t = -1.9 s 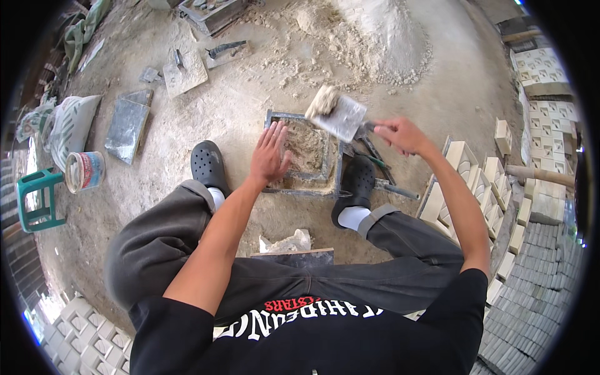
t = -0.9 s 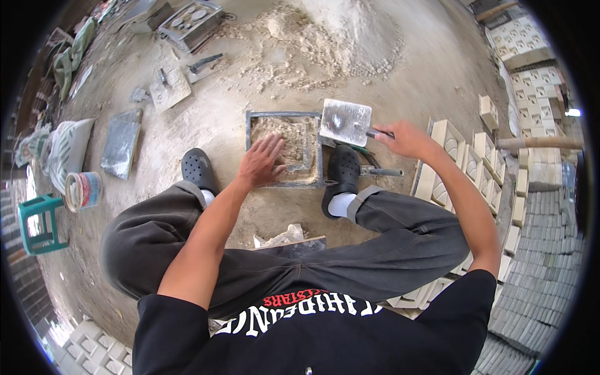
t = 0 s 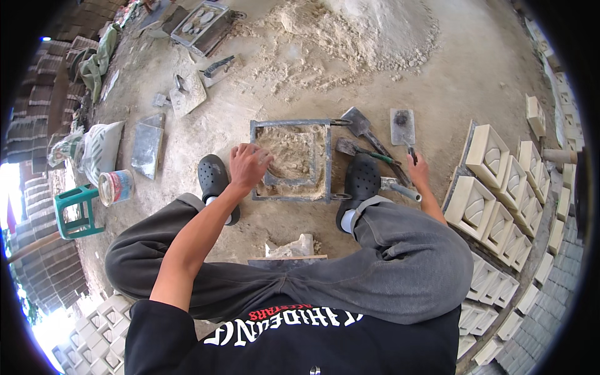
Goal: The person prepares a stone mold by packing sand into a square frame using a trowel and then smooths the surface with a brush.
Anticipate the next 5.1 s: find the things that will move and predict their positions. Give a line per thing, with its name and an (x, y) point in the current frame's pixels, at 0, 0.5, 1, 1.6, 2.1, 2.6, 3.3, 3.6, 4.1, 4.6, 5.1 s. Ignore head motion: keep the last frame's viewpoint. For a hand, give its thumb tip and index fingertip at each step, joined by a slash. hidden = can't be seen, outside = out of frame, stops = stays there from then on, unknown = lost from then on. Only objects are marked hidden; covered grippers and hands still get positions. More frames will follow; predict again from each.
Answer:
metal tamper with pipe handle and square head: (398, 189) (398, 189) (398, 189) (398, 189) (404, 187) (465, 162) (268, 160) (263, 165) (267, 167) (268, 167) (278, 172)
left hand: (272, 159)/(267, 153) (272, 151)/(266, 150) (287, 149)/(286, 143) (285, 145)/(280, 143) (295, 151)/(289, 152) (291, 165)/(289, 141) (263, 160)/(264, 157) stops
right hand: (409, 155)/(413, 155) (403, 146)/(406, 143) (383, 162)/(385, 155) (433, 181)/(408, 177) (435, 173)/(421, 186) (514, 133)/(503, 157) (299, 126)/(309, 156) (283, 140)/(290, 163) (287, 142)/(292, 166) (293, 140)/(299, 167) (302, 143)/(305, 168)

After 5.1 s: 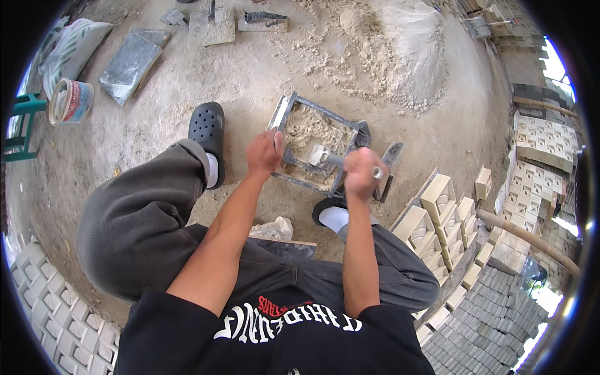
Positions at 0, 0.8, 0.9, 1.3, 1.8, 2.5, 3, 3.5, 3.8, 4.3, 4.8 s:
metal tamper with pipe handle and square head: (340, 162) (342, 161) (341, 159) (344, 160) (344, 160) (345, 156) (344, 143) (350, 140) (344, 144) (340, 154) (340, 148)
right hand: (373, 149)/(362, 168) (366, 147)/(358, 167) (368, 146)/(361, 166) (372, 144)/(363, 164) (372, 144)/(363, 164) (378, 143)/(368, 162) (374, 125)/(367, 145) (378, 121)/(371, 142) (372, 127)/(365, 147) (370, 138)/(363, 159) (371, 129)/(364, 149)

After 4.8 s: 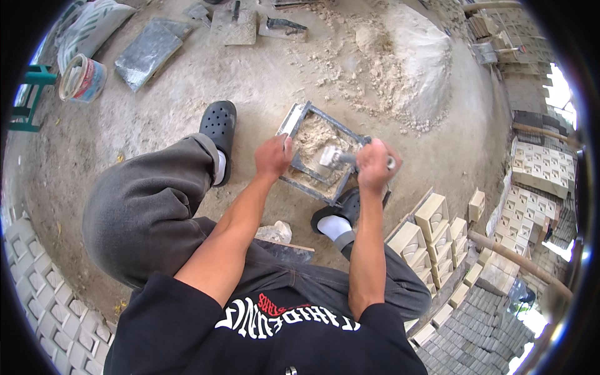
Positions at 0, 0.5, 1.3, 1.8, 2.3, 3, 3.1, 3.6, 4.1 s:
metal tamper with pipe handle and square head: (352, 159) (353, 167) (334, 158) (340, 157) (329, 154) (332, 145) (332, 144) (338, 151) (331, 151)
right hand: (382, 145)/(374, 163) (377, 154)/(369, 172) (359, 147)/(352, 164) (363, 142)/(355, 159) (350, 143)/(345, 161) (351, 133)/(345, 150) (350, 127)/(345, 147) (352, 140)/(346, 156) (344, 141)/(337, 155)

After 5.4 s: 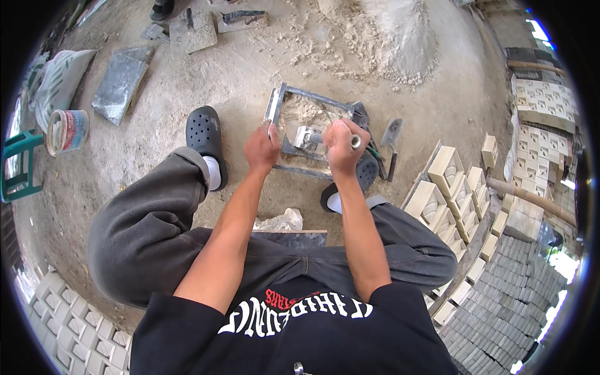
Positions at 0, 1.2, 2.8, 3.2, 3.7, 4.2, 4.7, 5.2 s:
metal tamper with pipe handle and square head: (321, 139) (331, 141) (343, 139) (345, 134) (333, 128) (343, 129) (346, 124) (331, 114)
right hand: (338, 120)/(332, 139) (348, 121)/(342, 141) (366, 126)/(360, 144) (370, 117)/(364, 136) (353, 111)/(348, 128) (374, 110)/(369, 128) (374, 106)/(369, 125) (354, 92)/(350, 111)

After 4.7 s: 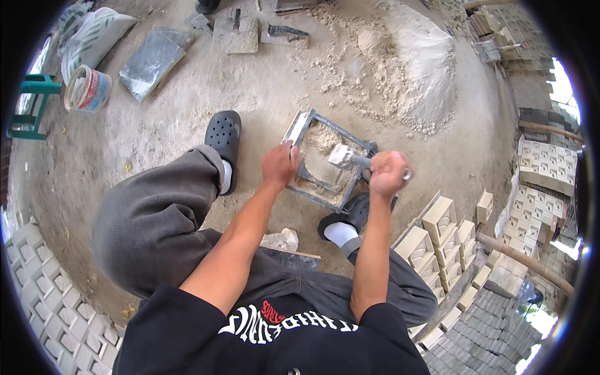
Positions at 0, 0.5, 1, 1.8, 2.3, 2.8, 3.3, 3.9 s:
metal tamper with pipe handle and square head: (364, 162) (353, 149) (359, 146) (347, 141) (335, 131) (339, 127) (334, 127) (342, 132)
right hand: (392, 151)/(385, 167) (378, 134)/(370, 151) (380, 124)/(374, 140) (368, 125)/(361, 143) (355, 113)/(349, 129) (357, 106)/(351, 123) (355, 112)/(350, 129) (359, 116)/(356, 133)

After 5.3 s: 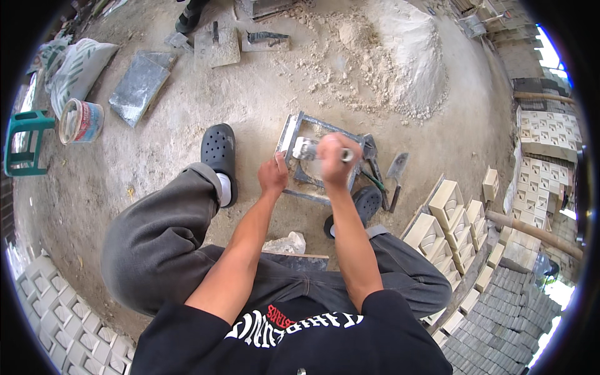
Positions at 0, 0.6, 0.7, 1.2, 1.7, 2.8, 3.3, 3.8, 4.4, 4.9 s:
metal tamper with pipe handle and square head: (316, 151) (323, 145) (321, 148) (319, 145) (328, 135) (330, 141) (339, 151) (341, 159) (336, 159) (339, 151)
right hand: (336, 134)/(330, 151) (340, 128)/(337, 146) (338, 129)/(335, 148) (332, 124)/(328, 142) (341, 113)/(338, 133) (334, 124)/(332, 141) (348, 130)/(343, 148) (352, 140)/(348, 157) (354, 148)/(346, 164) (357, 134)/(352, 152)

